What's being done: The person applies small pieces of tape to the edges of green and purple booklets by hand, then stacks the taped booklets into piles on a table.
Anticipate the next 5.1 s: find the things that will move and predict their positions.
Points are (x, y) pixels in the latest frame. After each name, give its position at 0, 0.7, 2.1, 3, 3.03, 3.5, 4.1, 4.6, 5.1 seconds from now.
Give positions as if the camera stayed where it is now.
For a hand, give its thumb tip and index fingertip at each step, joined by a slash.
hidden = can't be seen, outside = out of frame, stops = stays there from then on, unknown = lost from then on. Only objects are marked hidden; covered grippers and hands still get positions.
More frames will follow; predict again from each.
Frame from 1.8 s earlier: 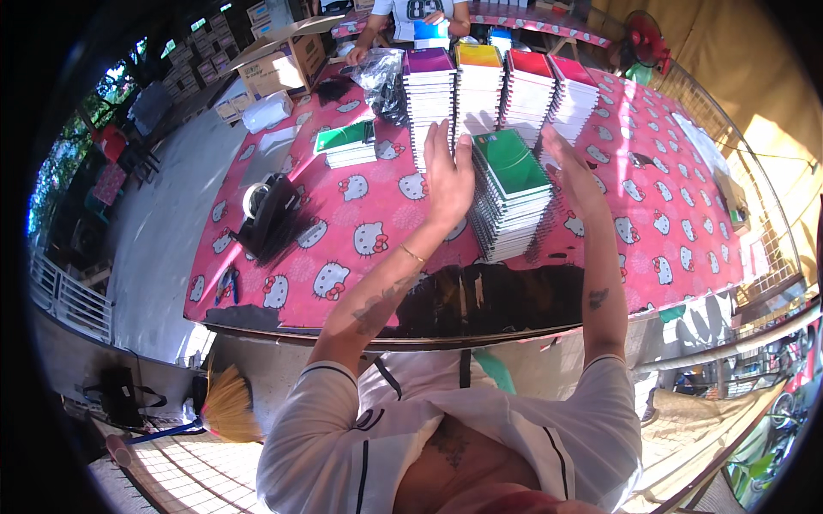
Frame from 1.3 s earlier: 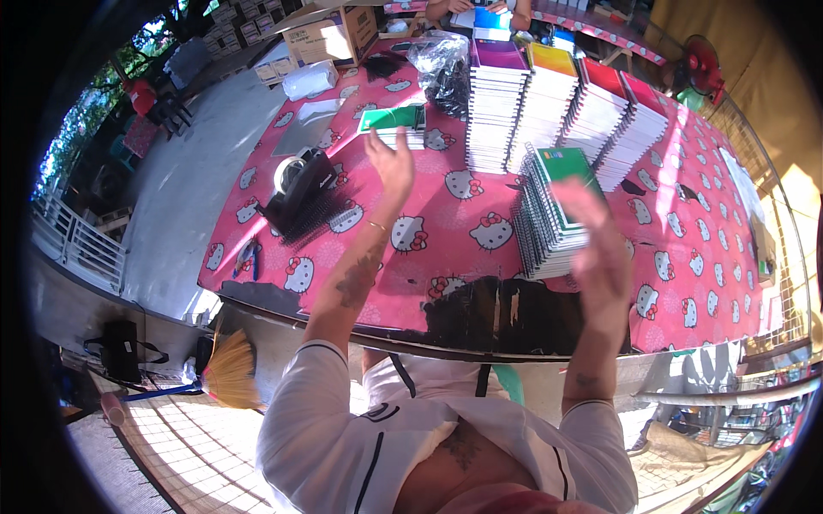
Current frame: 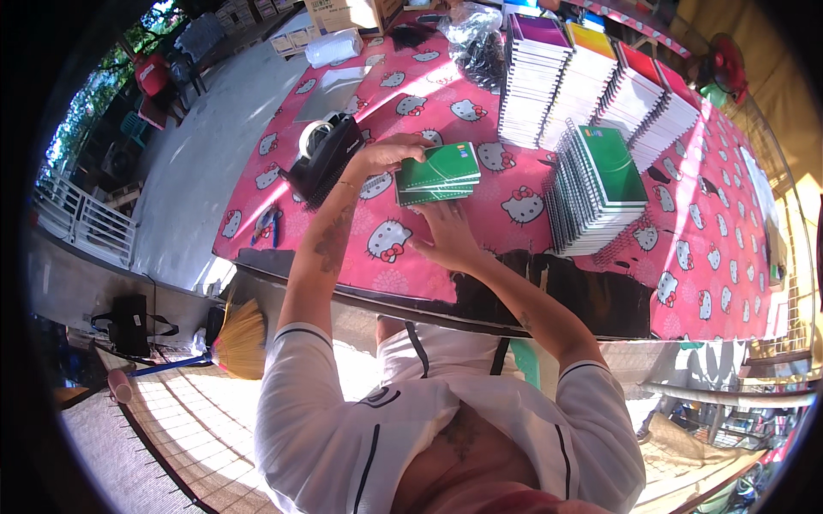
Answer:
small stack of green booklets: (438, 180) (427, 165) stops
green booklet: (438, 167) (431, 160) (488, 245) (472, 257) (475, 257) (477, 257) (478, 266) (480, 258) (478, 266)
left hand: (425, 152)/(431, 147) (424, 191)/(434, 173) (353, 176)/(345, 168) (420, 248)/(419, 234) (425, 251)/(423, 237) (434, 249)/(435, 237) (453, 255)/(446, 226) (475, 286)/(460, 236) (466, 261)/(466, 247)
right hand: (413, 241)/(419, 204) (468, 210)/(486, 179) (502, 253)/(502, 240) (488, 264)/(484, 249) (489, 263)/(485, 249) (492, 264)/(487, 251) (494, 268)/(490, 253) (491, 259)/(489, 243) (487, 266)/(482, 251)

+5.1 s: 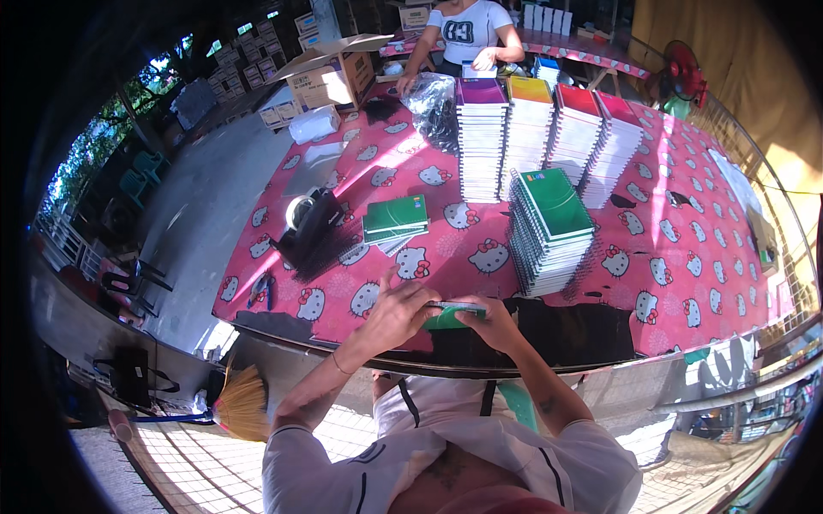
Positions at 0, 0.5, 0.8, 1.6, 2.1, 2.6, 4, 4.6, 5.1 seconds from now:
green booklet: (450, 315) (450, 319) (446, 320) (441, 316) (429, 315) (449, 318) (562, 207) (553, 206) (553, 206)
green booklet: (395, 213) (395, 213) (395, 213) (395, 213) (395, 213) (395, 213) (395, 213) (399, 211) (450, 288)
left hand: (437, 311)/(436, 298) (441, 316)/(436, 305) (442, 321)/(437, 299) (444, 327)/(436, 297) (458, 347)/(443, 302) (450, 317)/(450, 306) (549, 182)/(552, 174) (424, 202)/(423, 183) (428, 284)/(434, 274)
right hand: (458, 314)/(453, 301) (453, 321)/(451, 309) (451, 323)/(448, 309) (442, 322)/(438, 308) (444, 321)/(438, 304) (454, 323)/(451, 304) (577, 228)/(600, 202) (531, 233)/(541, 213) (458, 287)/(468, 253)

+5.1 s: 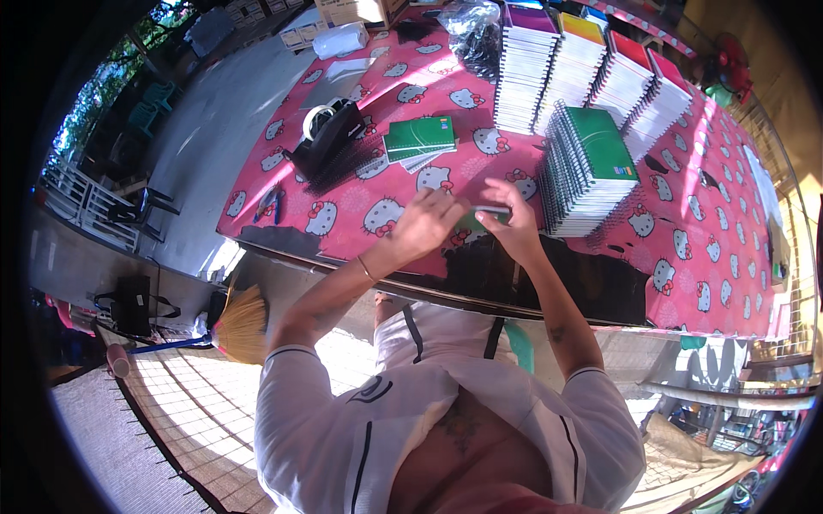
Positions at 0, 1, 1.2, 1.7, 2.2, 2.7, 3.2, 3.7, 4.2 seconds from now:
green booklet: (471, 216) (470, 225) (469, 227) (471, 227) (486, 229) (477, 240) (474, 243) (485, 240) (468, 239)
left hand: (450, 207)/(457, 197) (418, 214)/(416, 207) (429, 214)/(427, 205) (451, 218)/(442, 186) (472, 249)/(457, 199) (460, 226)/(457, 221) (461, 237)/(459, 227) (481, 243)/(466, 192) (456, 234)/(453, 223)
right hand: (481, 214)/(496, 180) (477, 229)/(477, 218) (477, 231)/(476, 219) (480, 227)/(481, 216) (487, 228)/(489, 214) (486, 235)/(486, 223) (483, 238)/(485, 225) (485, 230)/(484, 216) (473, 238)/(472, 227)

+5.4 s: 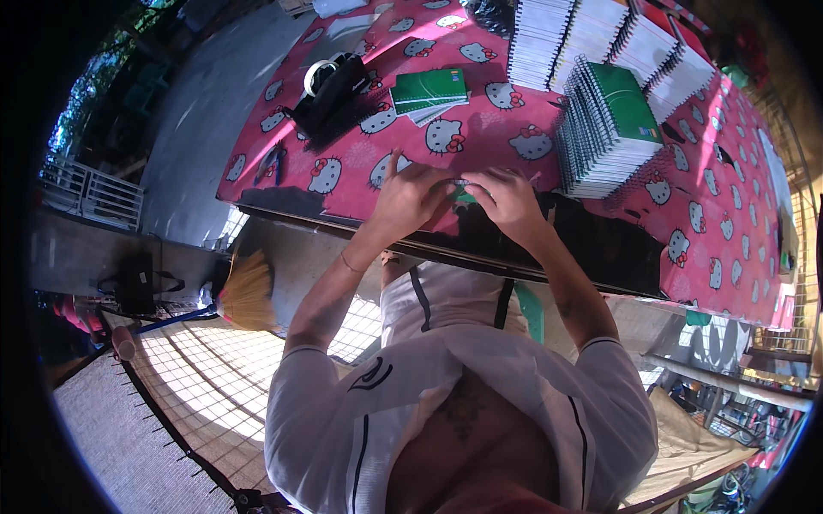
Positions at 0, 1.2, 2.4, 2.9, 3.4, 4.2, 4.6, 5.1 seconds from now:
green booklet: (462, 194) (474, 192) (487, 207) (620, 115) (627, 98) stops
green booklet: (430, 86) (430, 86) (430, 86) (430, 86) (430, 86) (429, 80) (486, 190) (485, 187)
left hand: (449, 193)/(449, 176) (493, 226)/(478, 173) (484, 200)/(482, 184) (621, 94)/(637, 65) (490, 64)/(485, 50) (425, 102)/(432, 91) (465, 177)/(460, 153) (409, 110)/(406, 95)
right hand: (470, 191)/(467, 177) (476, 203)/(472, 182) (507, 201)/(512, 195) (625, 144)/(643, 98) (704, 159)/(714, 136) (500, 185)/(499, 165) (497, 193)/(504, 175) (496, 193)/(504, 178)

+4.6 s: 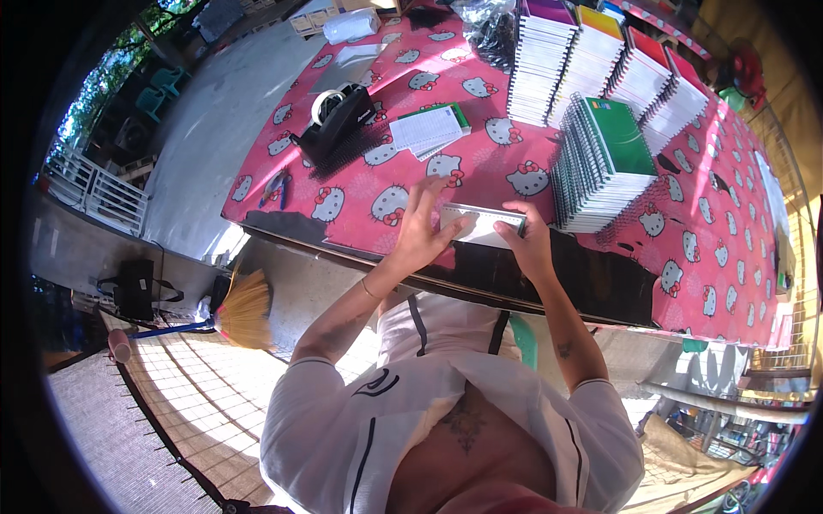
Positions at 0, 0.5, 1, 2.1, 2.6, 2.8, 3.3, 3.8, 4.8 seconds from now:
green booklet: (482, 225) (481, 222) (480, 221) (480, 220) (476, 225) (468, 232) (455, 240) (452, 240) (465, 232)
left hand: (462, 212)/(458, 188) (411, 143)/(409, 129) (365, 146)/(361, 140) (444, 209)/(444, 199) (448, 210)/(447, 198) (447, 213)/(444, 205) (450, 217)/(445, 206) (456, 217)/(448, 198) (439, 224)/(434, 209)
right hand: (494, 228)/(501, 210) (492, 227)/(500, 212) (492, 228)/(493, 214) (492, 227)/(490, 218) (491, 228)/(489, 218) (490, 234)/(488, 223) (493, 232)/(492, 221) (494, 228)/(492, 215) (485, 232)/(481, 221)

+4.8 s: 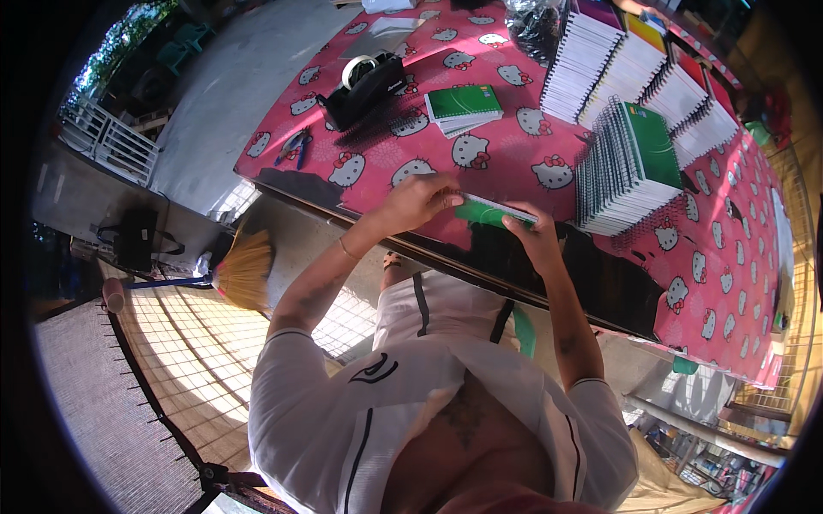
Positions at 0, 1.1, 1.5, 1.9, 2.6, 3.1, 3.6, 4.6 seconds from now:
green booklet: (492, 212) (471, 209) (485, 213) (497, 216) (472, 224) (475, 223) (483, 223) (483, 229)
left hand: (460, 203)/(457, 187) (451, 206)/(457, 190) (454, 208)/(459, 191) (466, 211)/(469, 194) (447, 217)/(448, 192) (468, 263)/(455, 214) (481, 230)/(465, 175) (471, 223)/(476, 203)
right hand: (505, 218)/(502, 207) (469, 206)/(473, 192) (489, 219)/(493, 187) (497, 226)/(498, 206) (478, 233)/(481, 218) (481, 232)/(480, 213) (481, 226)/(481, 211) (485, 231)/(483, 216)

